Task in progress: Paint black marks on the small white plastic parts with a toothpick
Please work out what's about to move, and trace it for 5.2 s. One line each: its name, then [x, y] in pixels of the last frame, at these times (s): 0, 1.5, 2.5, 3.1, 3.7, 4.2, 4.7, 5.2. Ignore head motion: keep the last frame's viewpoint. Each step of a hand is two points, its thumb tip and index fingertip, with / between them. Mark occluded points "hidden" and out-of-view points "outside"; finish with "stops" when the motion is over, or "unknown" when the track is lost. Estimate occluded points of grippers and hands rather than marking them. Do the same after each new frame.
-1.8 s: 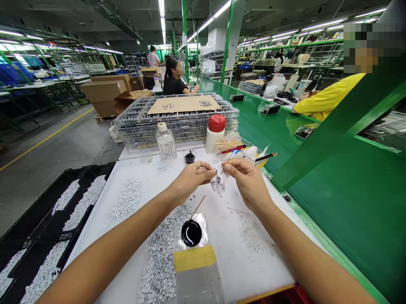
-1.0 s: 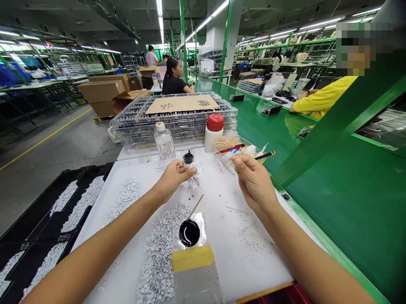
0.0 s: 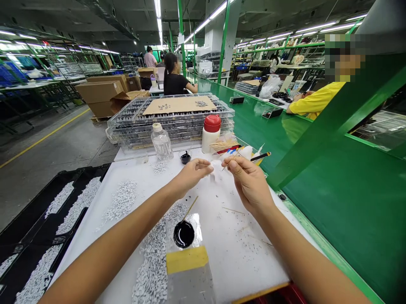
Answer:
wooden toothpick: [227, 163] [204, 185] hidden hidden outside outside outside outside
red utility knife: [228, 149] [228, 149] [229, 148] outside outside outside outside outside
left hand: [213, 162]/[211, 160] [201, 168]/[203, 170] unknown
right hand: [228, 158]/[224, 156] [202, 181]/[201, 175] [230, 133]/[233, 128] outside/[391, 287] outside outside outside outside

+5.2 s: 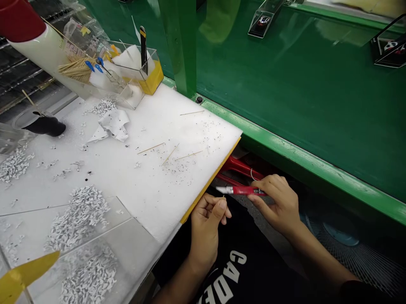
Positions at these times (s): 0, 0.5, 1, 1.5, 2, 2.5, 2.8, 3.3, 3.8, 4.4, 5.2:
wooden toothpick: [223, 199] [223, 201] [205, 196] [203, 199] [201, 197] [202, 197] [205, 199] [224, 214] [220, 216] [215, 210] [198, 208]
red utility knife: [246, 191] [248, 190] [247, 192] [236, 190] [234, 190] [233, 190] [233, 191] [256, 197] [252, 209] [249, 186] [226, 197]
left hand: [222, 195]/[223, 208] [221, 197]/[221, 205] [207, 191]/[209, 205] [206, 192]/[210, 206] [205, 191]/[208, 204] [205, 190]/[210, 204] [208, 197]/[214, 206] [212, 207]/[219, 211] [217, 220]/[211, 229] [215, 216]/[209, 227] [200, 215]/[197, 220]
right hand: [246, 193]/[249, 185] [250, 194]/[253, 188] [245, 195]/[248, 191] [237, 192]/[243, 192] [235, 191]/[243, 193] [236, 192]/[248, 197] [237, 193]/[250, 199] [255, 201]/[248, 193] [253, 211]/[251, 203] [251, 193]/[251, 187] [233, 197]/[231, 194]

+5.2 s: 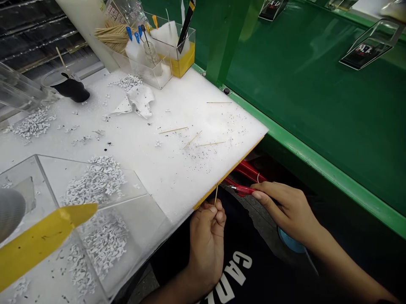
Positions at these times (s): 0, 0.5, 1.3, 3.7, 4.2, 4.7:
wooden toothpick: [216, 197] [216, 197] [228, 205] hidden hidden hidden
red utility knife: [247, 191] [245, 191] [267, 191] [206, 111] stops
left hand: [218, 204]/[212, 209] [219, 204]/[213, 209] [230, 214]/[220, 221] [23, 275]/[46, 260] outside/[22, 265] unknown
right hand: [251, 193]/[249, 191] [250, 193]/[248, 192] [259, 192]/[260, 195] unknown

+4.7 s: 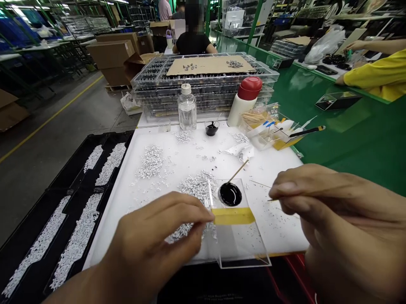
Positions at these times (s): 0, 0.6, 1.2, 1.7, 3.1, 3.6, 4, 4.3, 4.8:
wooden toothpick: [293, 195] [269, 187] [265, 193] [263, 199] [256, 198] [268, 208] [263, 209] [260, 212] [267, 210]
small white plastic part: [213, 217] [222, 216] [223, 213] [229, 214] stops
left hand: [194, 216]/[209, 219] [205, 210]/[214, 205] [210, 207]/[220, 212] [210, 209]/[217, 218] [212, 203]/[217, 215] [215, 207]/[222, 215] [226, 205]/[226, 211] [225, 205]/[225, 211] [215, 208]/[221, 217]
right hand: [273, 191]/[280, 189] [249, 192]/[252, 186] [250, 198]/[251, 190] [246, 203]/[248, 185] [241, 203]/[238, 191] [234, 233]/[247, 209] [243, 206]/[240, 201] [240, 214]/[239, 207] [243, 210]/[244, 204]

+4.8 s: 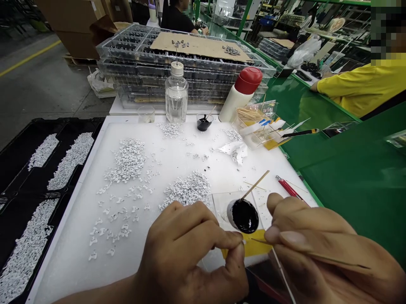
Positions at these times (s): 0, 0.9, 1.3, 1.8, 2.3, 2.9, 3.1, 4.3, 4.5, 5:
wooden toothpick: [308, 253] [279, 224] [309, 244] [300, 255] [298, 255] stops
left hand: [220, 233]/[232, 250] [236, 229]/[239, 243] [228, 232]/[236, 246] [218, 233]/[233, 248] [219, 231]/[232, 245] [217, 231]/[232, 247] [219, 229]/[231, 244] [222, 230]/[236, 241] [220, 229]/[234, 243] [219, 230]/[233, 243]
right hand: [263, 241]/[273, 241] [253, 222]/[262, 215] [267, 236]/[283, 231] [260, 248]/[272, 242] [253, 248]/[265, 243] [256, 246]/[266, 242] [255, 253]/[267, 241] [256, 250]/[264, 241] [257, 249]/[265, 243] [255, 248]/[260, 236]

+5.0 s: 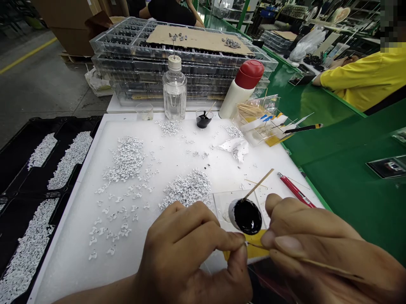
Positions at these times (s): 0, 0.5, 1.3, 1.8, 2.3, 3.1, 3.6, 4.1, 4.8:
wooden toothpick: [303, 260] [303, 260] [302, 262] [315, 265] [316, 248] [284, 225] [316, 260] [304, 261] [301, 260]
left hand: [220, 230]/[235, 244] [219, 235]/[234, 251] [249, 234]/[251, 236] [221, 236]/[235, 249] [220, 234]/[234, 248] [219, 235]/[233, 252] [221, 234]/[236, 247] [222, 235]/[237, 248] [218, 234]/[235, 247]
right hand: [258, 249]/[264, 238] [263, 249]/[273, 250] [259, 252]/[268, 246] [264, 251]/[285, 249] [264, 237]/[275, 229] [257, 223]/[261, 217] [272, 247]/[284, 247] [261, 252]/[270, 250] [265, 246]/[271, 246]

